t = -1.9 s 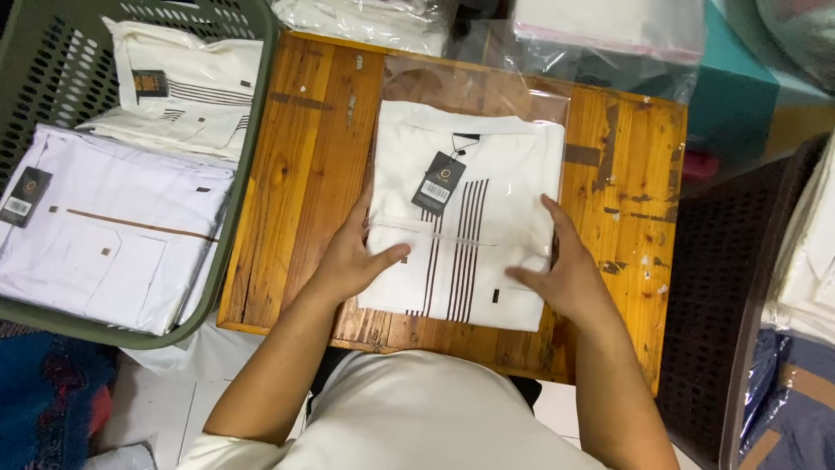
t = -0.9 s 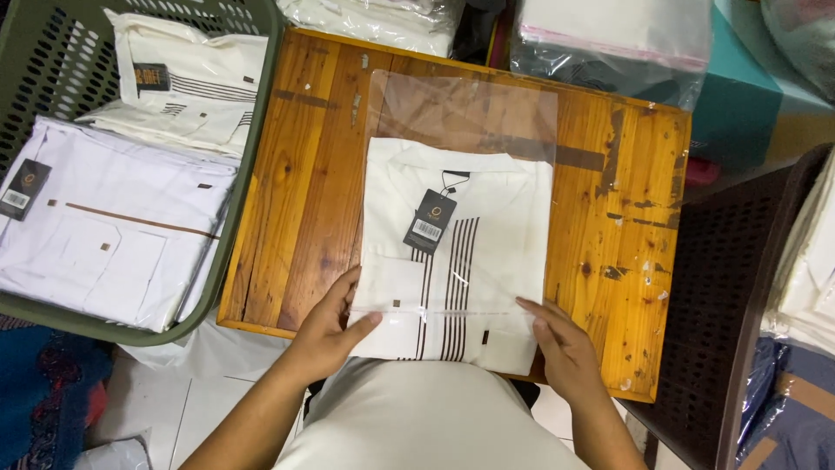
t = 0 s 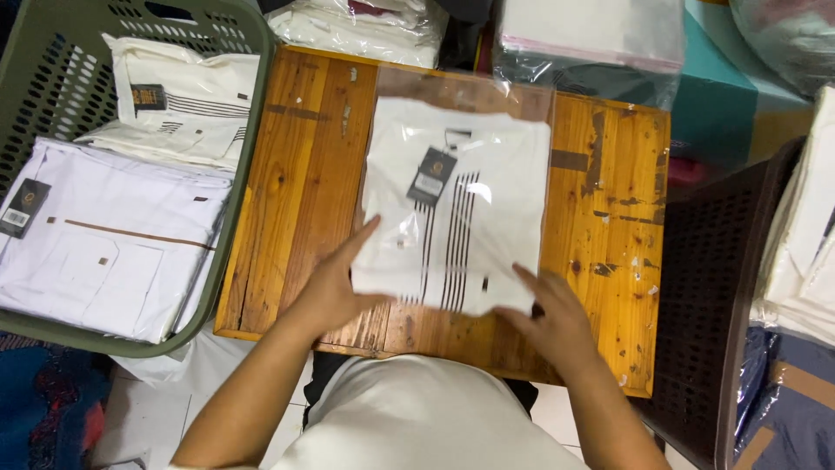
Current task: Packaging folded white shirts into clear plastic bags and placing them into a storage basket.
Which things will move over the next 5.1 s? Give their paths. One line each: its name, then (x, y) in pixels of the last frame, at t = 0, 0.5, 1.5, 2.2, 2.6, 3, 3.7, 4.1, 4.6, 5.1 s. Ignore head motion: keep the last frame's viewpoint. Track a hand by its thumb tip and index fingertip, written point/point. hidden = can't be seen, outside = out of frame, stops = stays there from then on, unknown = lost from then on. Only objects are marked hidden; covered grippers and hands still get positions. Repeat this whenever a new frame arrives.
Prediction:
folded white shirt with brown stripes: (451, 206) (458, 166) (456, 150) (493, 234) (458, 180) (461, 185) (450, 188) (444, 189) (378, 238) (350, 249)
clear plastic bag: (454, 193) (458, 162) (456, 147) (498, 216) (461, 170) (464, 179) (453, 181) (447, 182) (388, 237) (368, 251)
left hand: (394, 304)/(376, 218) (399, 235)/(371, 201) (389, 169)/(352, 127) (246, 144)/(259, 138) (360, 27)/(370, 31) (399, 199)/(374, 161) (399, 243)/(353, 196) (461, 251)/(418, 192) (351, 272)/(352, 213) (469, 204)/(476, 179)
right hand: (501, 308)/(513, 264) (521, 261)/(529, 246) (558, 205)/(583, 179) (781, 208)/(773, 202) (631, 103)/(625, 105) (544, 153)/(566, 138) (490, 130)/(502, 90) (462, 113)/(477, 88) (470, 212)/(465, 187) (503, 178)/(511, 166)

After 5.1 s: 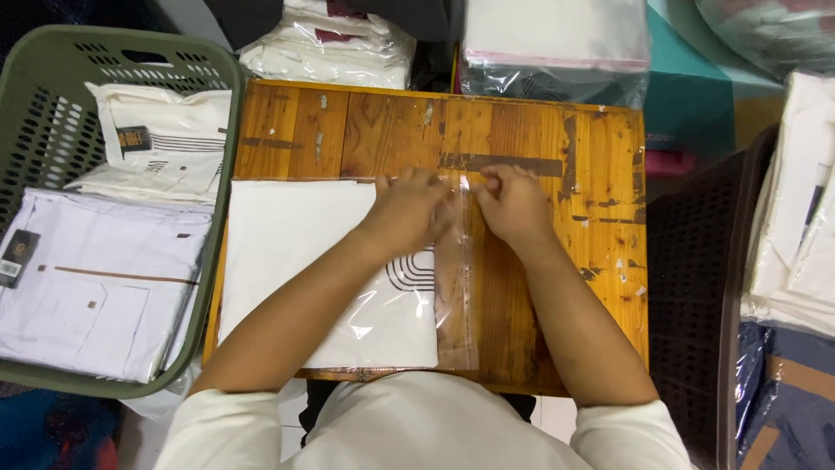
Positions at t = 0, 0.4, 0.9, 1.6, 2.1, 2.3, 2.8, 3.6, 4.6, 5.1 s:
folded white shirt with brown stripes: (329, 274) (332, 274) (331, 271) (331, 271) (330, 272) (331, 272) (330, 272) (334, 272) (365, 260) (383, 263)
clear plastic bag: (348, 274) (350, 275) (349, 272) (349, 272) (348, 273) (350, 273) (349, 273) (354, 274) (381, 257) (395, 251)
left hand: (444, 219)/(449, 193) (454, 184)/(457, 180) (451, 179)/(457, 177) (447, 178)/(458, 175) (454, 177)/(460, 177) (453, 178)/(461, 179) (454, 181)/(458, 179) (457, 177)/(462, 185) (342, 213)/(335, 176) (340, 231)/(298, 196)
right hand: (477, 189)/(485, 176) (469, 177)/(468, 175) (465, 185)/(465, 186) (468, 180)/(468, 182) (470, 194)/(474, 186) (458, 196)/(471, 191) (497, 183)/(492, 182) (670, 190)/(782, 178) (475, 229)/(496, 171) (480, 251)/(497, 243)

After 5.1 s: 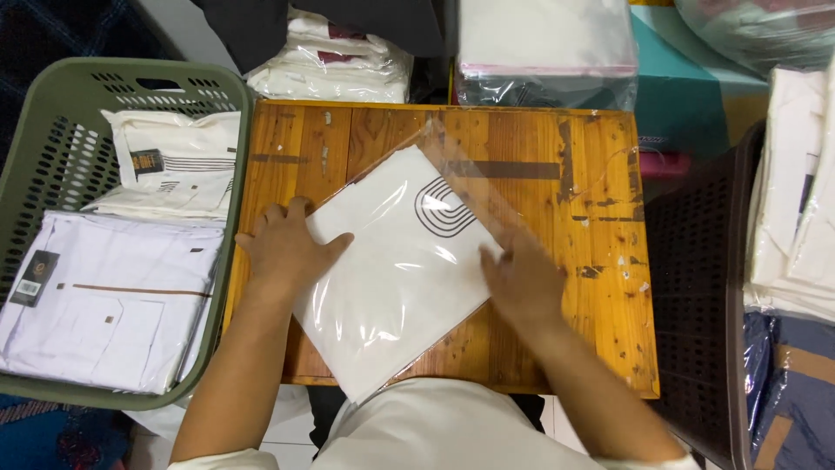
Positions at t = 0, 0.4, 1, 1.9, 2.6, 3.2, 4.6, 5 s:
folded white shirt with brown stripes: (389, 268) (393, 254) (423, 254) (423, 253) (421, 259) stops
clear plastic bag: (401, 256) (401, 241) (422, 240) (422, 242) (420, 248) (423, 246) (422, 250) (420, 253)
left hand: (347, 238)/(305, 206) (309, 244)/(304, 233) (338, 163)/(330, 171) (407, 168)/(402, 156) (403, 156)/(409, 159) (406, 165)/(413, 162) (344, 158)/(341, 151) (340, 160)/(341, 152)
right hand: (483, 253)/(499, 244) (472, 253)/(488, 229) (479, 152)/(487, 151) (422, 173)/(426, 142) (435, 160)/(431, 155) (502, 134)/(520, 115) (493, 157)/(495, 142) (493, 154)/(493, 142)

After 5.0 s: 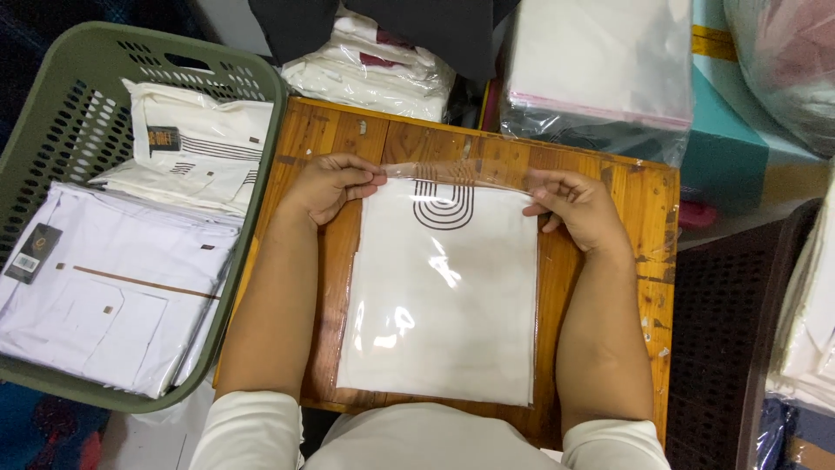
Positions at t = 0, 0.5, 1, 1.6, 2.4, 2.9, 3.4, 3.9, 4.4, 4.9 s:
left hand: (373, 175)/(375, 167) (364, 171)/(374, 163) (358, 185)/(363, 177) (357, 205)/(360, 198) (355, 207)/(367, 209) (350, 204)/(337, 214) (433, 229)/(438, 190) (416, 202)/(411, 169) (470, 214)/(461, 168) (446, 195)/(446, 151)
right hand: (534, 194)/(535, 181) (542, 191)/(534, 182) (541, 201)/(535, 194) (538, 213)/(532, 205) (537, 216)/(525, 209) (544, 236)/(532, 206) (489, 249)/(488, 208) (516, 257)/(510, 223) (458, 227)/(464, 184) (542, 195)/(544, 170)

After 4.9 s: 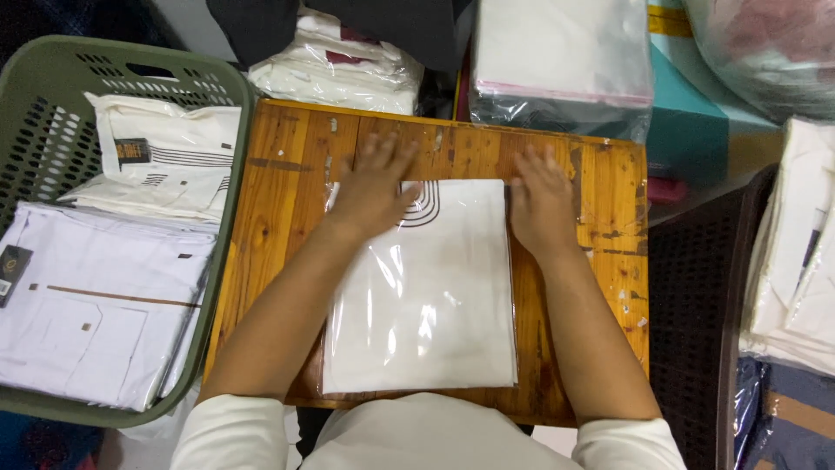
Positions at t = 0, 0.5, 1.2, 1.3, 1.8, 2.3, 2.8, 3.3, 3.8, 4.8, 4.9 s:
left hand: (420, 188)/(417, 144) (478, 224)/(484, 177) (483, 232)/(495, 175) (484, 232)/(496, 172) (476, 219)/(484, 198) (473, 218)/(474, 195) (449, 221)/(451, 196) (441, 232)/(451, 217) (389, 221)/(370, 178) (329, 211)/(299, 177) (292, 198)/(286, 187)
right hand: (514, 181)/(514, 156) (507, 190)/(509, 189) (515, 184)/(528, 161) (515, 184)/(527, 158) (512, 205)/(517, 186) (510, 195)/(522, 186) (501, 209)/(515, 187) (496, 213)/(525, 188) (454, 252)/(465, 205) (429, 237)/(433, 186) (430, 226)/(448, 173)

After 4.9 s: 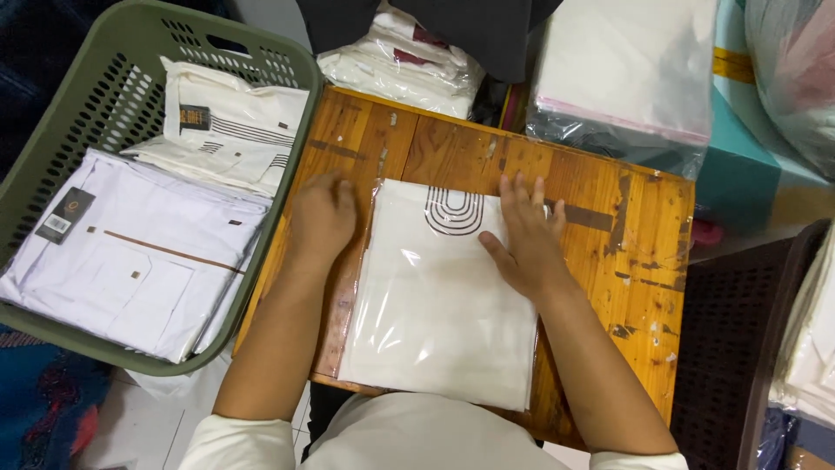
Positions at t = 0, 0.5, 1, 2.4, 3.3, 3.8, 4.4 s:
folded white shirt with brown stripes: (446, 294) (448, 287) (500, 209) (324, 205) (212, 110) (223, 110) (186, 164)
clear plastic bag: (446, 294) (448, 287) (500, 209) (324, 205) (212, 110) (223, 110) (186, 164)
left hand: (346, 181)/(341, 170) (407, 223)/(409, 220) (508, 307)/(483, 303) (245, 176)/(251, 168) (207, 143)/(185, 121) (290, 170)/(278, 143) (487, 276)/(490, 220)
right hand: (479, 227)/(501, 178) (422, 297)/(456, 242) (600, 261)/(503, 213) (429, 227)/(439, 209) (275, 134)/(296, 133) (416, 235)/(421, 198) (479, 284)/(510, 244)

